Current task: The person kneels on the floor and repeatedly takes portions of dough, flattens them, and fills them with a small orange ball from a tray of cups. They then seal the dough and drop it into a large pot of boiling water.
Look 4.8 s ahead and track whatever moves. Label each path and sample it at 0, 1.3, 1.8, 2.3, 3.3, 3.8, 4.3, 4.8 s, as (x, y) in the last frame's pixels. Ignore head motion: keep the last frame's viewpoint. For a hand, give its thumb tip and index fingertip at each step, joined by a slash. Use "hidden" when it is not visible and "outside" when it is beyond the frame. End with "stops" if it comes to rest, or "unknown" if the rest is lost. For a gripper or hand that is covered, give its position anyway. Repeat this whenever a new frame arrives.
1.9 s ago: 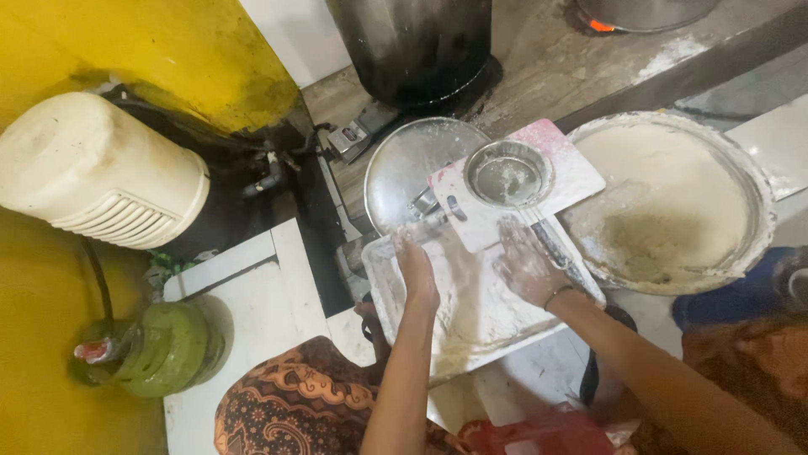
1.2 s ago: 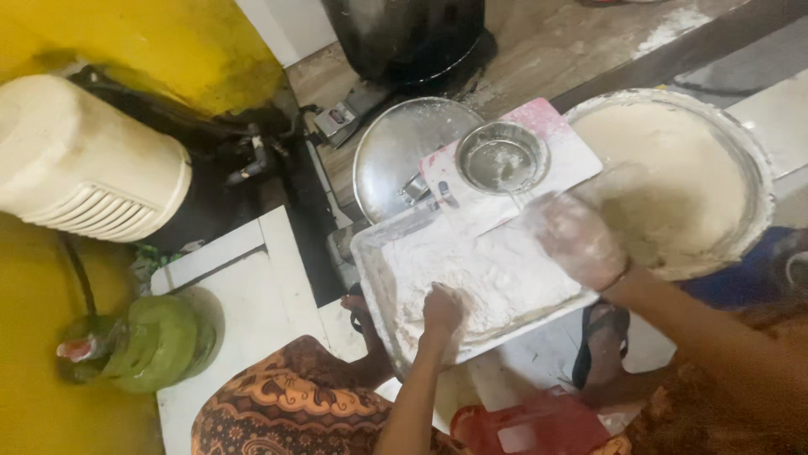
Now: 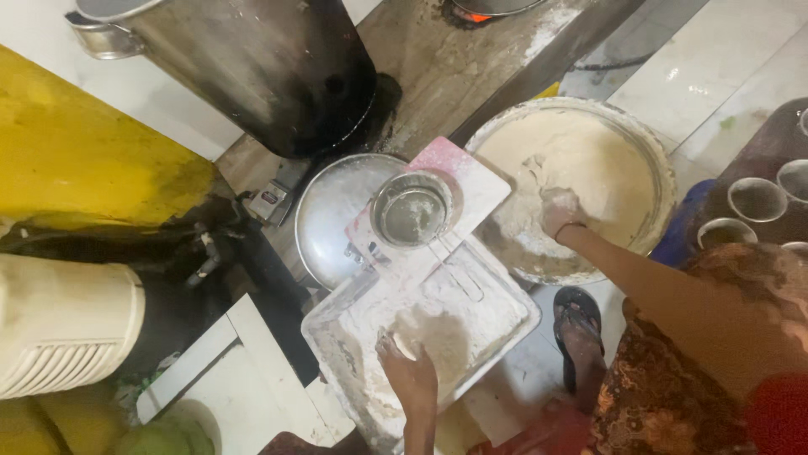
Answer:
dough-coated metal spoon: (539, 174) (572, 184) (555, 230) (535, 253) stops
portion of white dough: hidden (521, 194) (401, 321) (384, 336) (401, 353) (402, 357) (396, 349) (377, 350)
left hand: (418, 347)/(388, 336) (474, 182)/(519, 167) (373, 305)/(396, 286) (352, 347)/(373, 322) (373, 337)/(398, 313) (372, 340)/(398, 324) (361, 349)/(390, 327) (353, 335)/(364, 321)
right hand: (544, 210)/(543, 213) (599, 204)/(584, 184) (593, 224)/(591, 212) (441, 349)/(444, 342) (408, 336)/(399, 308) (417, 342)/(402, 311) (420, 321)/(414, 294) (434, 356)/(431, 340)

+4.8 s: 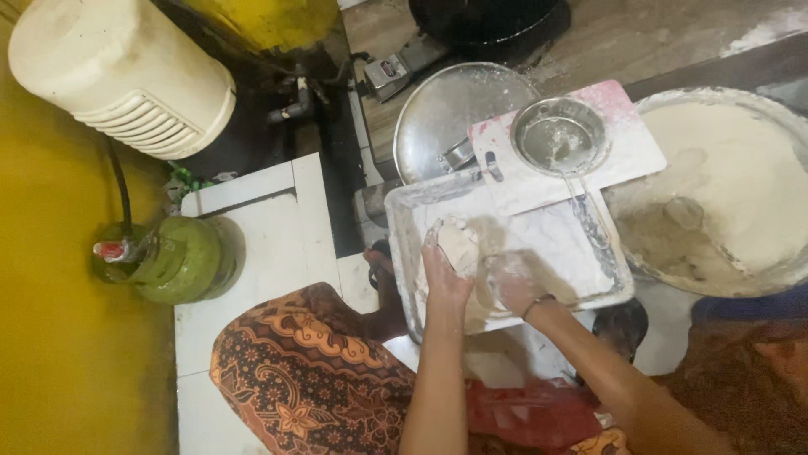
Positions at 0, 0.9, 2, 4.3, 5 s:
portion of white dough: (457, 246) (524, 251) (501, 253) (552, 231) (540, 254)
left hand: (442, 222)/(458, 215) (505, 221)/(533, 215) (477, 245)/(508, 236) (522, 217)/(536, 221) (520, 242)/(534, 230)
right hand: (486, 283)/(488, 269) (531, 263)/(534, 249) (559, 314)/(534, 284) (590, 269)/(597, 272) (583, 286)/(584, 279)

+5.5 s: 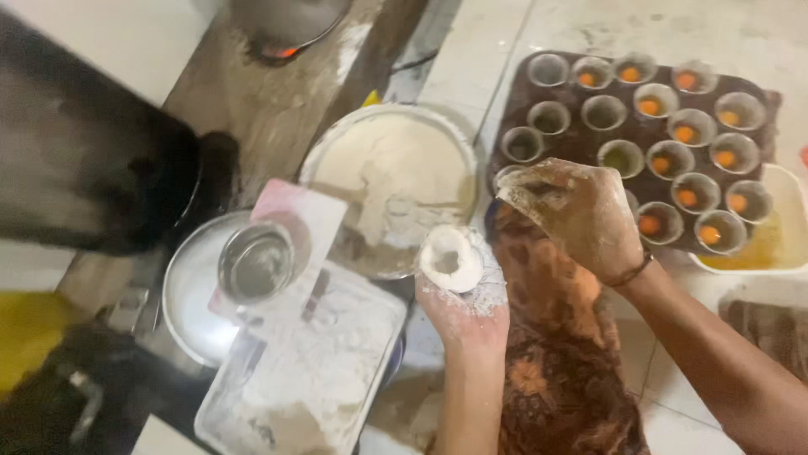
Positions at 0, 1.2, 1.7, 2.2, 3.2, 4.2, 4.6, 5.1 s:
portion of white dough: (451, 259) (514, 252) (435, 284) (403, 306) (508, 240) (280, 390) (253, 418) (268, 419)
small metal cup: (696, 78) (665, 107) (430, 243) (372, 274) (709, 129) hidden hidden hidden
orange egg yolk: (687, 81) (664, 111) (428, 240) (362, 315) (535, 218) (219, 439) outside outside
left hand: (428, 249)/(440, 236) (501, 237)/(505, 231) (412, 269)/(416, 250) (367, 295)/(379, 277) (489, 225)/(498, 213) (272, 378)/(277, 369) (249, 405)/(250, 386) (257, 413)/(264, 370)
right hand: (509, 207)/(510, 190) (648, 151)/(638, 95) (494, 272)/(448, 225) (487, 309)/(397, 274) (686, 161)/(708, 134) (317, 395)/(292, 401) (260, 433)/(249, 428) (268, 438)/(238, 418)

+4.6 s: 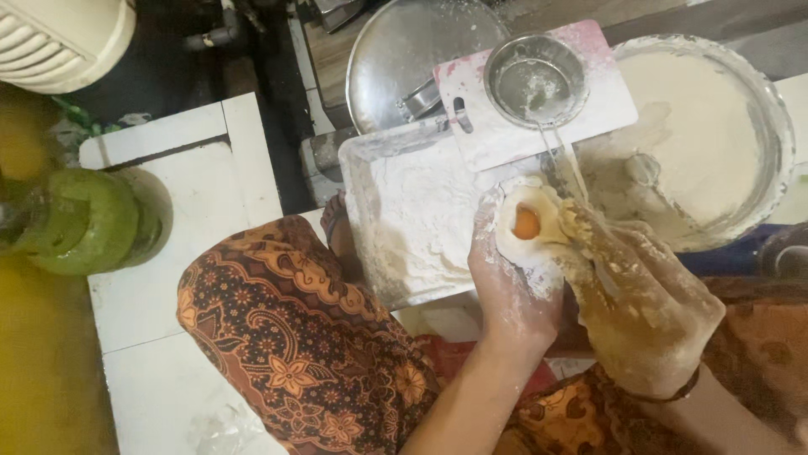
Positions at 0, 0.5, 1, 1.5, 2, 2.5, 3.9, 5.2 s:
small metal strainer with wire handle: (535, 81) (535, 81) (535, 81) (535, 81) (535, 81) (535, 81) (527, 92) outside
portion of white dough: (530, 224) (534, 237) (522, 247) (479, 237) (475, 239) (484, 239) (486, 233) outside
left hand: (498, 203)/(527, 193) (497, 216)/(542, 192) (486, 213)/(520, 202) (438, 217)/(465, 202) (443, 220)/(468, 221) (456, 223)/(478, 222) (461, 192)/(481, 190) outside/(467, 36)
right hand: (565, 249)/(576, 237) (545, 256)/(567, 218) (572, 251)/(551, 242) (514, 233)/(517, 222) (534, 258)/(524, 249) (512, 247)/(511, 238) (565, 169)/(546, 176) outside

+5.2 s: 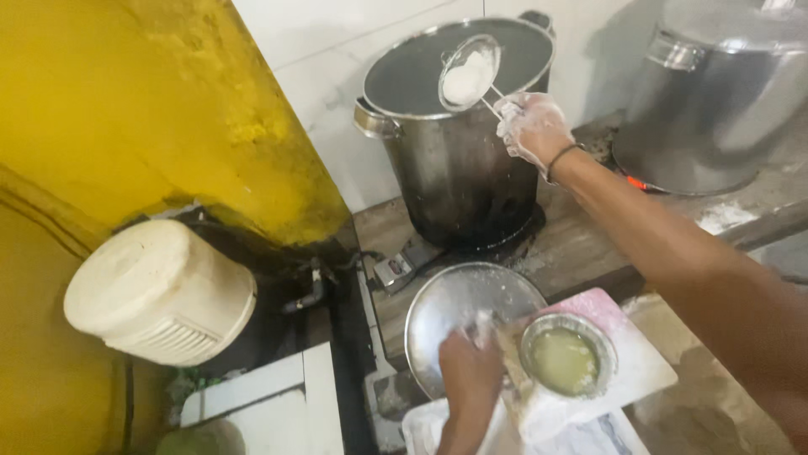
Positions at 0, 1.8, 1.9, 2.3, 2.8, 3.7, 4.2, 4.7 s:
small metal strainer with wire handle: (470, 73) (564, 343) stops
dough-coated metal spoon: hidden hidden (737, 423) (729, 418) (717, 354) (786, 381) (762, 433) (781, 445)
portion of white dough: hidden hidden hidden hidden hidden (732, 343) (750, 453) (655, 439)
left hand: (488, 320)/(487, 338) outside outside outside outside (650, 438)/(639, 419) (743, 431)/(750, 425) (615, 397)/(648, 397)
right hand: (511, 104)/(505, 115) (708, 407)/(700, 397) (774, 442)/(766, 423) (754, 444)/(743, 425) (718, 380)/(716, 373) outside outside/(790, 433) outside

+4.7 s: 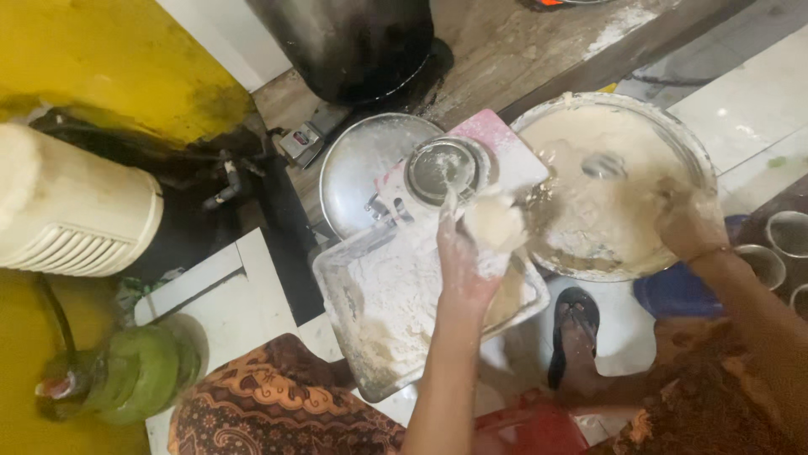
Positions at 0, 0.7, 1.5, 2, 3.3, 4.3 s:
portion of white dough: (492, 222) (400, 286) (421, 300) (424, 302) (419, 285) (387, 299)
left hand: (459, 194)/(488, 188) (378, 284)/(399, 273) (396, 286)/(420, 272) (391, 287)/(414, 271) (389, 245)/(412, 244) (369, 284)/(382, 279)
right hand: (659, 208)/(647, 209) (466, 290)/(458, 273) (438, 275)/(444, 248) (452, 276)/(446, 260) (446, 263)/(442, 240) (465, 333)/(464, 326)

